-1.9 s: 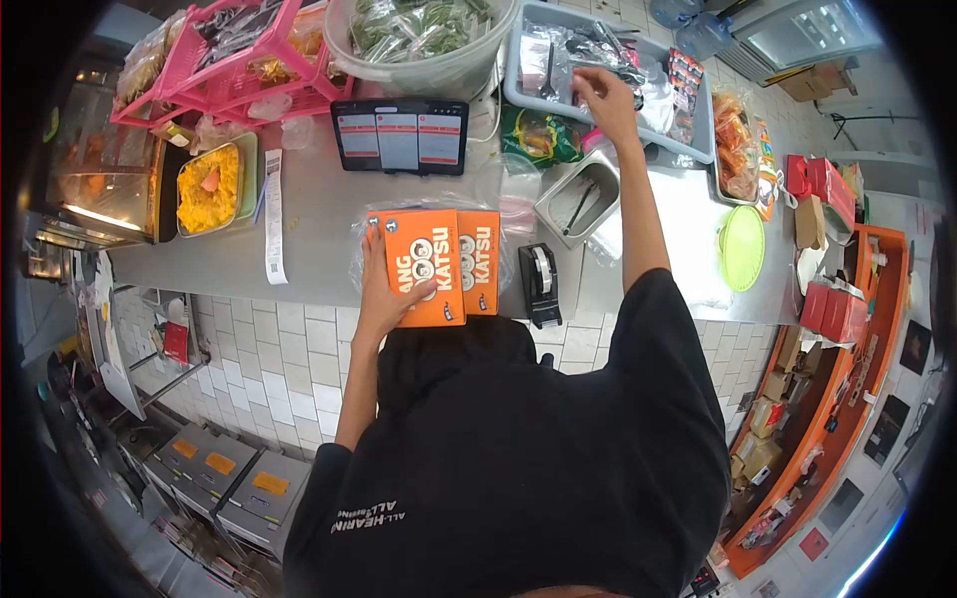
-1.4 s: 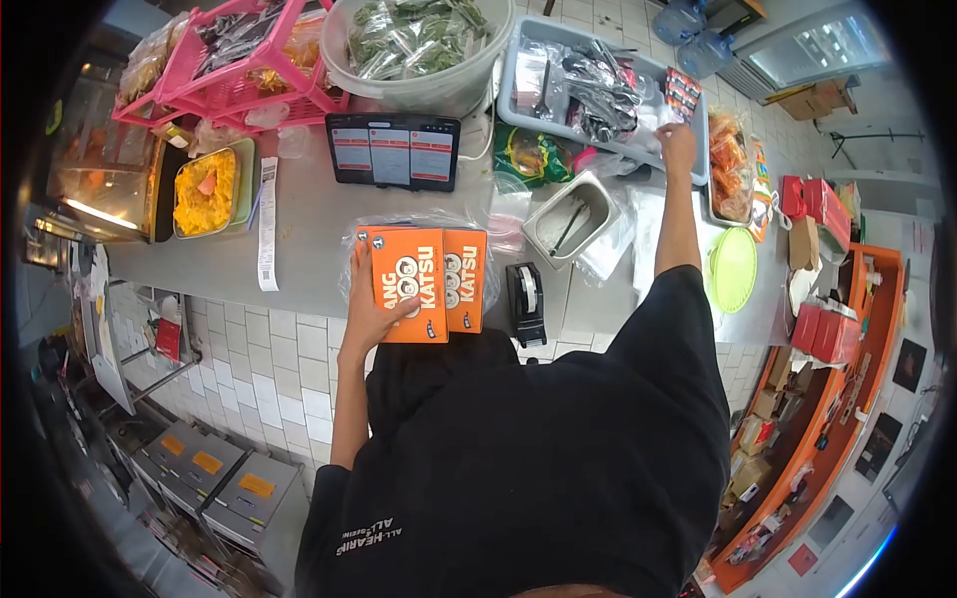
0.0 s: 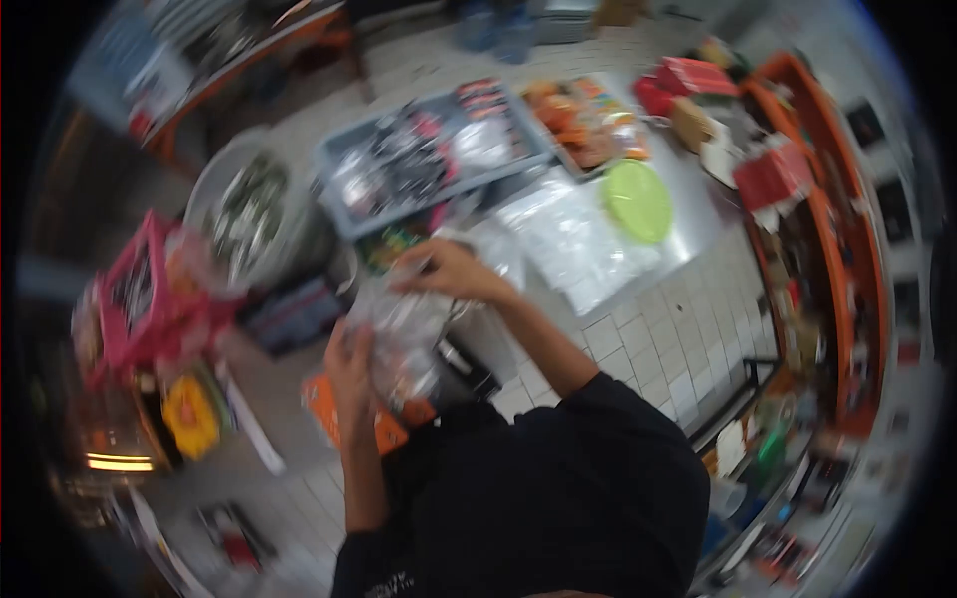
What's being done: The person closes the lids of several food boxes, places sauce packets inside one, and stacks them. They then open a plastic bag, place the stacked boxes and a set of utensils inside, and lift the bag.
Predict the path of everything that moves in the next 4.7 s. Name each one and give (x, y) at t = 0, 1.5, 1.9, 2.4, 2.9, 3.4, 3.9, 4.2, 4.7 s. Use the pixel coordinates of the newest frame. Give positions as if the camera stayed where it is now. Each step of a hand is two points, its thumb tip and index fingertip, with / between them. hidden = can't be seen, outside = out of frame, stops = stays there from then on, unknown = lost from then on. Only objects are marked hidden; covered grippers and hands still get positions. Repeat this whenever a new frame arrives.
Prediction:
small clear plastic packets: (398, 336) (328, 382) (336, 412) (320, 425) (320, 422) (303, 393) (303, 408) (285, 406) (290, 405)
bunch of wrapped black plastic utensils: hidden hidden (390, 151) (433, 114) (444, 116) (510, 128) (423, 311) (345, 386) (312, 399)
left hand: (366, 322)/(366, 312) (333, 389)/(328, 383) (342, 425)/(335, 416) (321, 429)/(316, 421) (323, 426)/(310, 413) (306, 403)/(300, 383) (297, 411)/(284, 382) (287, 413)/(277, 391) (309, 420)/(295, 398)
right hand: (400, 281)/(400, 267) (397, 162)/(397, 134) (403, 169)/(410, 158) (420, 132)/(430, 133) (438, 145)/(450, 125) (480, 130)/(490, 129) (400, 310)/(396, 299) (320, 394)/(322, 385) (291, 405)/(297, 386)

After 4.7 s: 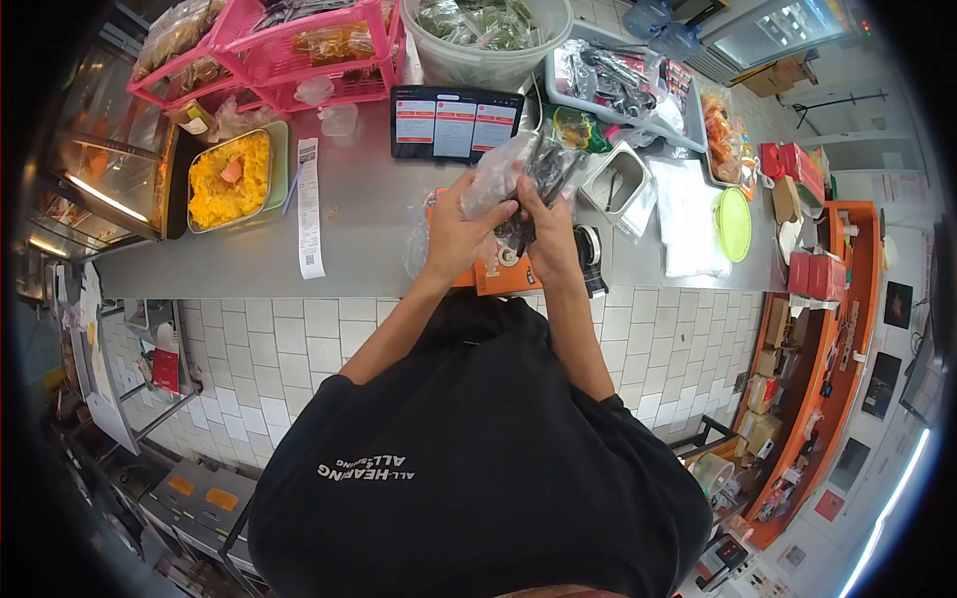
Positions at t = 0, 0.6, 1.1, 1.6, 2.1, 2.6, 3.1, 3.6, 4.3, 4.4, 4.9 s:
stack of orange Mang Katsu food boxes: (495, 257) (495, 257) (495, 257) (495, 257) (495, 257) (495, 257) (495, 257) (495, 257) (487, 243) (492, 244) (456, 232)
large clear plastic carrier bag: (471, 242) (473, 225) (471, 210) (475, 217) (486, 215) (485, 217) (484, 234) (482, 240) (509, 236) (512, 236) (465, 227)
small clear plastic packets: (496, 179) (551, 150) hidden hidden hidden hidden hidden hidden hidden hidden hidden
bunch of wrapped black plastic utensils: (540, 185) (586, 109) (483, 179) (482, 185) hidden hidden hidden hidden hidden hidden hidden
left hand: (516, 204)/(504, 177) (462, 168)/(461, 162) (458, 152)/(455, 150) (474, 153)/(468, 156) (451, 188)/(429, 170) (442, 215)/(422, 216) (434, 282)/(429, 258) (432, 294)/(421, 268) (416, 261)/(427, 267) (418, 263)/(434, 262) (411, 332)/(419, 240)
right hand: (518, 177)/(515, 167) (582, 111)/(574, 93) (485, 183)/(477, 178) (499, 187)/(476, 181) (547, 204)/(542, 201) (554, 193)/(553, 202) (537, 268)/(539, 261) (550, 271)/(555, 264) (654, 240)/(629, 217) (654, 237)/(630, 212) (596, 222)/(589, 203)

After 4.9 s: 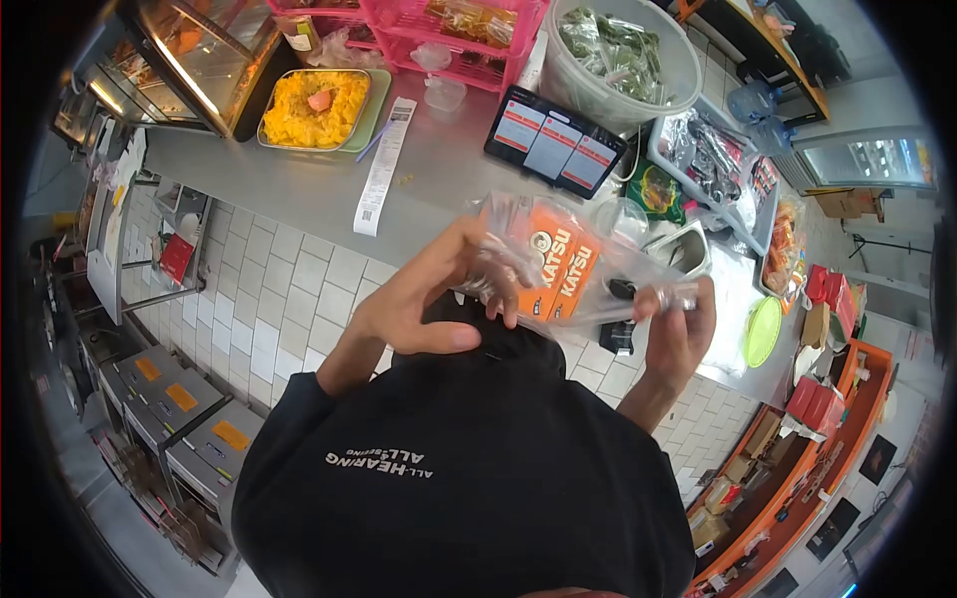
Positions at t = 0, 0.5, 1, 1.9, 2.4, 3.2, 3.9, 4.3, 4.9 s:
stack of orange Mang Katsu food boxes: (547, 262) (512, 248) (512, 248) (443, 244) (412, 230) (292, 126) (595, 430) hidden hidden
large clear plastic carrier bag: (562, 263) (514, 249) (519, 247) (457, 235) (451, 230) (281, 108) (596, 431) hidden hidden
left hand: (485, 345)/(520, 260) (493, 136)/(482, 116) (501, 134)/(491, 123) (393, 211)/(390, 200) (388, 226)/(381, 206) (387, 229)/(381, 213) (567, 480)/(568, 473) (632, 528)/(631, 528) (708, 543)/(705, 541)
right hand: (670, 302)/(668, 280) (604, 253)/(590, 252) (601, 290)/(580, 284) (527, 210)/(522, 203) (537, 184)/(530, 178) (358, 122)/(382, 101) (579, 516)/(579, 504) (625, 540)/(620, 538) (699, 547)/(699, 545)

